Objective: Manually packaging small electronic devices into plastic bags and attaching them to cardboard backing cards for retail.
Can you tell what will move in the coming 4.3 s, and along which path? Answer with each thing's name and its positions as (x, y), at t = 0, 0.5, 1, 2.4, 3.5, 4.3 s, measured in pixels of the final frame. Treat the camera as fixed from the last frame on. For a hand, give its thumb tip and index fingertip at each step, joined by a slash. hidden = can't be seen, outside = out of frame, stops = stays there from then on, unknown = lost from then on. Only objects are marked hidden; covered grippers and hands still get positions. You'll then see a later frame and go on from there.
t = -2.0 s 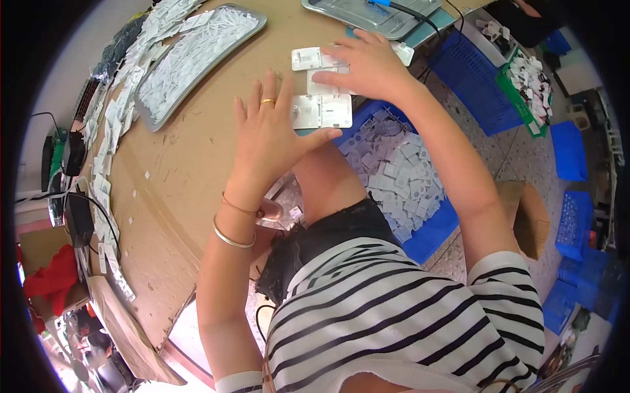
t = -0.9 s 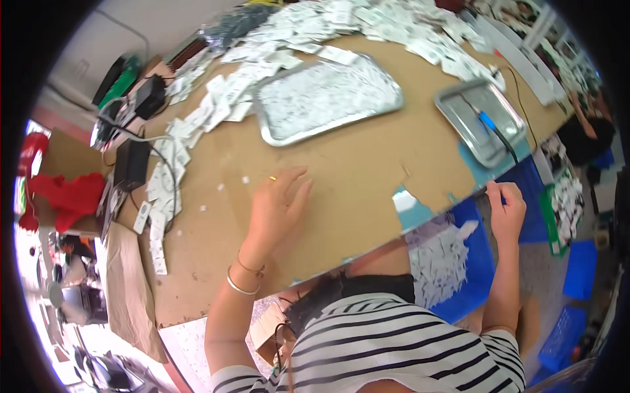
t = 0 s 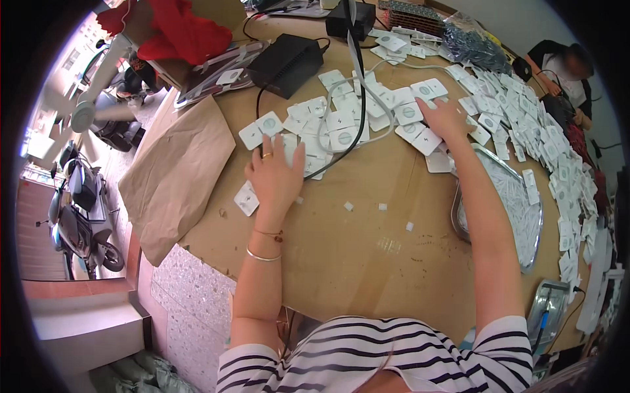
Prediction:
white printed plastic plate: hidden hidden (432, 204) (438, 251) (445, 274) (352, 264)
left hand: (295, 148)/(270, 138) (379, 175)/(368, 150) (433, 218)/(436, 184) (446, 260)/(435, 237) (440, 276)/(441, 269) (352, 258)/(374, 246)
right hand: (417, 104)/(437, 105) (456, 167)/(461, 151) (492, 204)/(496, 197) (471, 258)/(468, 245) (447, 283)/(445, 285) (411, 275)/(416, 274)

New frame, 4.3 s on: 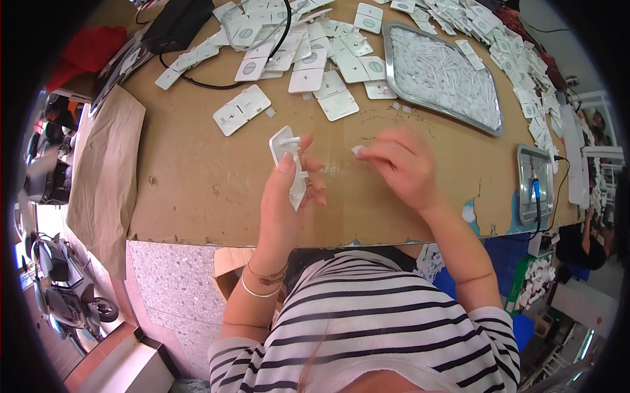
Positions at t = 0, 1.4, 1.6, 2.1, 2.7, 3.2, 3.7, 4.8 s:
white printed plastic plate: (289, 165) (383, 191) (389, 195) (454, 180) (481, 171) (498, 165) stops
white printed plastic plate: (335, 95) (335, 95) (335, 95) (335, 95) (330, 83) (314, 127) (386, 122) (340, 104)
thin white plastic pin: hidden hidden hidden hidden hidden (436, 74) (402, 114) hidden
left hand: (282, 153)/(309, 139) (365, 164)/(391, 212) (382, 182)/(391, 216) (413, 177)/(386, 187) (367, 123)/(353, 98) (325, 129)/(311, 116) (387, 117)/(384, 97) (334, 94)/(338, 84)
right hand: (366, 158)/(370, 151) (390, 183)/(405, 155) (392, 189)/(408, 161) (469, 172)/(466, 157) (500, 138)/(505, 130) (437, 76)/(441, 74) (418, 130)/(417, 119) (404, 124)/(407, 110)

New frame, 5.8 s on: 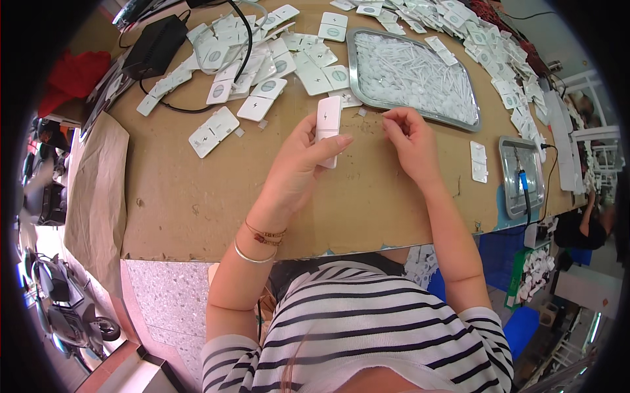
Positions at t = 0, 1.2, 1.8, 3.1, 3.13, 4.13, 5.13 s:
white printed plastic plate: (329, 130) (355, 152) (454, 154) hidden hidden (459, 147) (459, 147)
white printed plastic plate: (327, 79) (327, 79) (327, 79) (312, 88) (312, 91) (361, 123) (303, 95)
thin white plastic pin: hidden hidden hidden (414, 69) (418, 70) (360, 125) hidden
left hand: (344, 135)/(341, 123) (345, 147)/(364, 167) (447, 161)/(434, 170) (320, 70)/(319, 67) (324, 75)/(324, 72) (360, 129)/(361, 111) (295, 87)/(301, 85)
right hand: (385, 124)/(386, 121) (365, 134)/(376, 121) (477, 160)/(483, 154) (410, 73)/(411, 68) (414, 75)/(413, 69) (381, 135)/(381, 128) (366, 116)/(369, 111)

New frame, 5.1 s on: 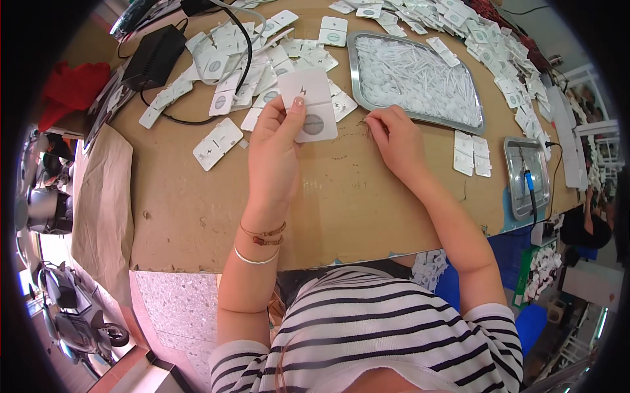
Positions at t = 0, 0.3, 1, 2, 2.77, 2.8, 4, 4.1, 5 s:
white printed plastic plate: (307, 105) (345, 123) (361, 142) (442, 149) stops
white printed plastic plate: (341, 102) (341, 102) (341, 102) (341, 102) (296, 102) (297, 106) (358, 125) (361, 127) (184, 105)
left hand: (299, 98)/(305, 95) (349, 133)/(359, 129) (356, 146)/(374, 160) (404, 119)/(388, 112) (299, 116)/(281, 94) (301, 110)/(286, 92) (348, 121)/(345, 120) (348, 123)/(345, 122) (173, 111)/(187, 98)
right hand: (371, 123)/(373, 117) (384, 124)/(380, 123) (370, 129)/(385, 119) (466, 157)/(473, 144) (401, 75)/(403, 73) (403, 75)/(405, 73) (372, 136)/(373, 134) (373, 137)/(374, 135) (260, 163)/(258, 148)

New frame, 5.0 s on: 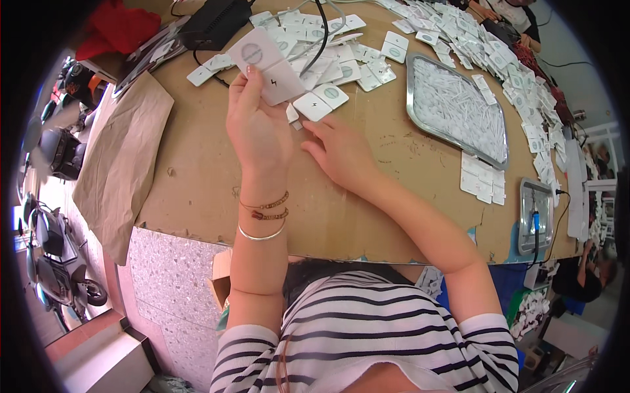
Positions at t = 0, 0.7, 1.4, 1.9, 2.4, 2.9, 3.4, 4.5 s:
white printed plastic plate: (266, 67) (313, 84) (397, 145) (388, 134) (402, 149) (402, 148) (408, 149) (451, 166)
small white square piece: hidden (361, 156) (415, 133) hidden hidden hidden hidden hidden
left hand: (250, 68)/(263, 63) (312, 72)/(321, 75) (400, 126)/(415, 140) (391, 128)/(383, 121) (412, 159)/(399, 143) (412, 160)/(399, 143) (414, 163)/(404, 145) (375, 79)/(355, 70)
right hand: (307, 148)/(307, 134) (366, 163)/(369, 158) (423, 151)/(421, 136) (405, 166)/(399, 157) (420, 146)/(436, 138) (422, 148)/(434, 138) (422, 144)/(429, 135) (450, 110)/(453, 110)

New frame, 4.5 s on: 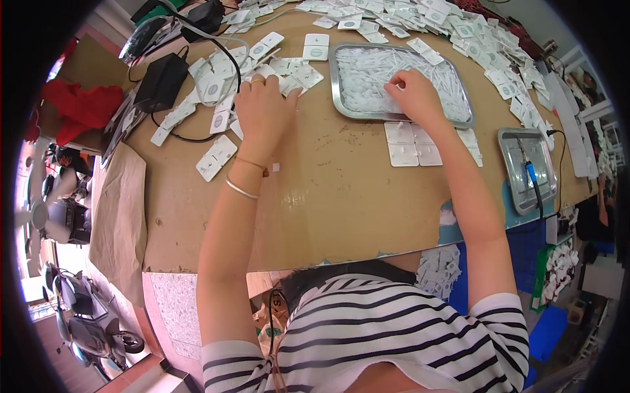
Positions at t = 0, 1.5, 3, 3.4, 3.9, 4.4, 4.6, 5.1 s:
white printed plastic plate: (268, 78) (337, 122) (213, 112) (251, 115) (311, 121) (332, 132) (334, 134) (343, 137)
small white square piece: (276, 167) (276, 167) (273, 171) (317, 153) (341, 121) hidden hidden hidden
left hand: (299, 88)/(279, 87) (345, 129)/(342, 122) (208, 106)/(225, 102) (256, 96)/(297, 97) (302, 107)/(347, 124) (327, 119)/(362, 149) (334, 127)/(359, 157) (339, 134)/(358, 166)
right hand: (391, 87)/(396, 85) (355, 130)/(364, 127) (285, 171)/(287, 162) (338, 154)/(336, 151) (355, 126)/(351, 114) (354, 128)/(359, 126) (353, 129)/(359, 122) (356, 134)/(366, 114)

